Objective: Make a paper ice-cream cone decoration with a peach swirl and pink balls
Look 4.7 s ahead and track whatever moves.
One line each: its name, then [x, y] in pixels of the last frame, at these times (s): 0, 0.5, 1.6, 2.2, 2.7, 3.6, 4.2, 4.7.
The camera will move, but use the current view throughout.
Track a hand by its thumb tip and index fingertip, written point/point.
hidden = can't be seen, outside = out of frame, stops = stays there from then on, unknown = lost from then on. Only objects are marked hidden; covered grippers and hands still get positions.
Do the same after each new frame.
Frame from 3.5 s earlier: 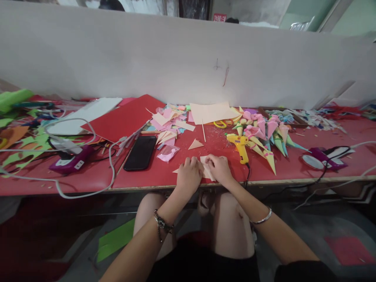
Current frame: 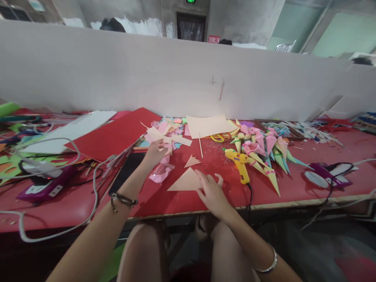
peach origami paper square: [188, 182] [195, 191] [199, 193] [199, 190] [198, 191] [198, 186] [198, 189] [200, 190]
left hand: [167, 153]/[171, 145] [185, 207]/[196, 192] [190, 205]/[195, 201] [187, 194]/[181, 202] [187, 192]/[182, 200] [178, 198]/[189, 191] stops
right hand: [201, 188]/[194, 174] [206, 188]/[201, 191] [214, 201]/[210, 203] [209, 189]/[215, 197] [209, 186]/[212, 193] [196, 200]/[189, 195] [200, 209]/[195, 201] [222, 205]/[216, 197]

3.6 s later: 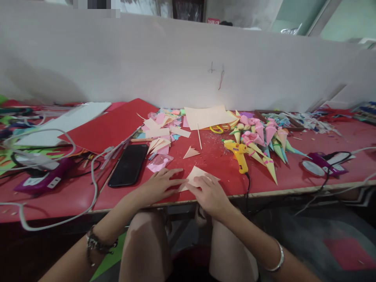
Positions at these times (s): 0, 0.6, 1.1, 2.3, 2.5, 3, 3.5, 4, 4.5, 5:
peach origami paper square: [196, 176] [196, 179] [198, 180] [198, 172] [198, 172] [194, 178] [193, 181] [195, 179] [195, 178] [191, 182]
left hand: [176, 188]/[187, 181] [177, 189]/[188, 181] [178, 188]/[188, 181] [190, 184]/[193, 173] [192, 171]/[191, 171] [194, 170]/[189, 173] [191, 171]/[188, 173] [180, 168]/[177, 174] [184, 171]/[183, 167] [188, 175]/[182, 183]
right hand: [194, 190]/[187, 184] [198, 198]/[193, 190] [220, 194]/[214, 186] [210, 176]/[206, 179] [211, 167]/[206, 167] [210, 164]/[209, 168] [200, 171]/[199, 175] [207, 166]/[207, 173] [207, 167]/[206, 173] [202, 171]/[200, 176]

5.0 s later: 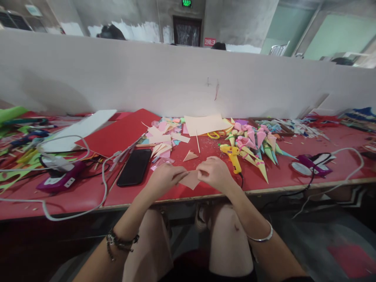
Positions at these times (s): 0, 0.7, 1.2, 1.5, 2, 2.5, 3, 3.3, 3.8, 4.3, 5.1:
peach origami paper square: [191, 180] [190, 178] [181, 153] [178, 151] [177, 152] [176, 154] [181, 157] [180, 158] [190, 160] [187, 158] [187, 155]
left hand: [188, 173]/[183, 181] [176, 170]/[170, 181] [175, 153]/[182, 146] [174, 148]/[184, 143] [174, 150]/[181, 144] [172, 148]/[184, 146] [181, 153]/[187, 149] [182, 155]/[188, 152] [185, 165]/[185, 166] [176, 159]/[173, 168] [183, 159]/[181, 169]
right hand: [200, 171]/[199, 175] [199, 169]/[198, 174] [189, 154]/[189, 162] [185, 152]/[187, 159] [185, 153]/[184, 157] [184, 160]/[183, 157] [183, 166]/[184, 160] [185, 165]/[184, 163] [196, 158]/[193, 159] [205, 158]/[199, 150] [197, 159]/[199, 161]

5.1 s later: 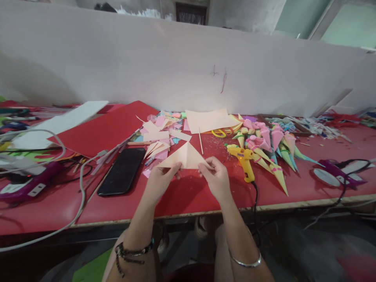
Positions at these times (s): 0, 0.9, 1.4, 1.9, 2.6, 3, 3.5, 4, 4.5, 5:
peach origami paper square: [187, 158] [187, 161] [191, 160] [190, 162] [184, 174] [183, 174] [184, 174] [186, 171] [184, 171] [183, 174]
left hand: [182, 163]/[179, 176] [184, 169]/[184, 175] [187, 168]/[187, 172] [188, 171]/[190, 176] [191, 174]/[194, 177] [190, 176]/[195, 181] [191, 175]/[199, 174] [187, 167]/[182, 183] [184, 166]/[180, 180] [187, 170]/[183, 178]
right hand: [200, 164]/[202, 166] [192, 169]/[190, 176] [190, 169]/[188, 172] [192, 171]/[189, 173] [189, 180]/[182, 178] [189, 180]/[180, 176] [195, 169]/[195, 170] [197, 168]/[194, 174] [197, 167]/[193, 177] [192, 173]/[190, 179]

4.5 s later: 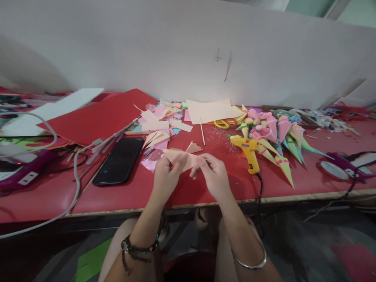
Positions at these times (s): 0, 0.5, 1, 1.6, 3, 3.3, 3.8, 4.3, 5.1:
peach origami paper square: [184, 161] [182, 164] [189, 158] [186, 160] [190, 163] [191, 161] [193, 158] [191, 156] [182, 164]
left hand: [184, 155]/[180, 170] [187, 159]/[183, 168] [183, 160]/[180, 170] [179, 160]/[175, 172] [186, 165]/[183, 177] [189, 168]/[189, 181] [194, 168]/[189, 181] [194, 165]/[192, 176] [187, 158]/[182, 172]
right hand: [198, 157]/[194, 166] [192, 162]/[190, 169] [190, 171]/[186, 156] [190, 166]/[188, 166] [193, 169]/[187, 166] [195, 163]/[195, 168] [196, 160]/[198, 155] [193, 160]/[195, 170] [188, 165]/[194, 179]

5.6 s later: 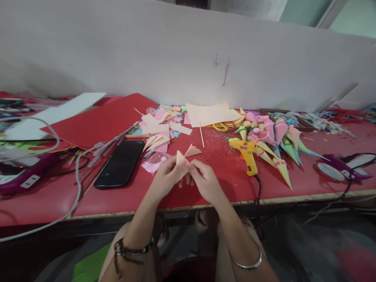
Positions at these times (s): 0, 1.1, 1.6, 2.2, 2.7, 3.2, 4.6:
peach origami paper square: [182, 163] [167, 153] [171, 155] [173, 157] [160, 150] [173, 156] [181, 154]
thin wooden stick: [201, 135] [201, 135] [201, 135] [203, 131] [177, 153] [196, 153] [221, 155]
left hand: [188, 160]/[187, 172] [175, 154]/[170, 161] [172, 148]/[173, 164] [179, 156]/[178, 164] [163, 152]/[158, 163] [175, 158]/[168, 169] [180, 160]/[179, 170]
right hand: [188, 166]/[189, 179] [195, 162]/[190, 163] [204, 137]/[203, 136] [203, 136]/[204, 136] [214, 148]/[202, 144] [216, 150]/[205, 144] [228, 148]/[225, 146]

